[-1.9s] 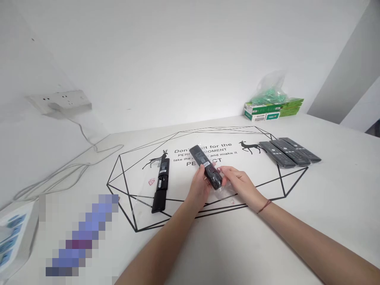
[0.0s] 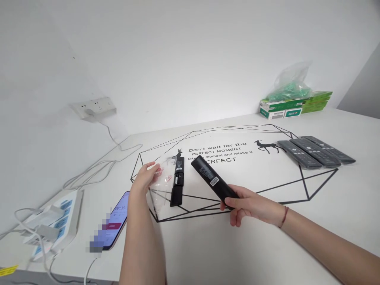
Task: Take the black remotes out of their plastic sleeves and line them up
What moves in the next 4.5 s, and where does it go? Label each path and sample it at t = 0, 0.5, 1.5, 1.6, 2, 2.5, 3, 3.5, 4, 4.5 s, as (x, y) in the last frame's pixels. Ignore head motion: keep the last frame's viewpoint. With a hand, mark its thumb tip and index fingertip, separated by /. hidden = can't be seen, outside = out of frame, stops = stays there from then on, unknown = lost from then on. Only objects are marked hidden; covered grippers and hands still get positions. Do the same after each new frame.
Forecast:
black remote control: (215, 181) (215, 180) (217, 177) (218, 175) (220, 169) (223, 177) (226, 175) (228, 174) (224, 171) (212, 170)
left hand: (160, 165)/(157, 165) (165, 170)/(162, 171) (193, 150)/(204, 161) (200, 151)/(215, 163) (212, 156)/(216, 151) (212, 157)/(221, 160) (211, 158)/(226, 159) (229, 166)/(238, 170) (223, 164)/(228, 166) (214, 163)/(212, 163)
right hand: (225, 201)/(221, 199) (224, 201)/(222, 200) (226, 194)/(220, 192) (227, 192)/(219, 189) (229, 178)/(222, 182) (231, 175)/(222, 189) (225, 186)/(226, 186) (229, 179)/(224, 185) (227, 179)/(222, 183) (222, 191)/(220, 185)

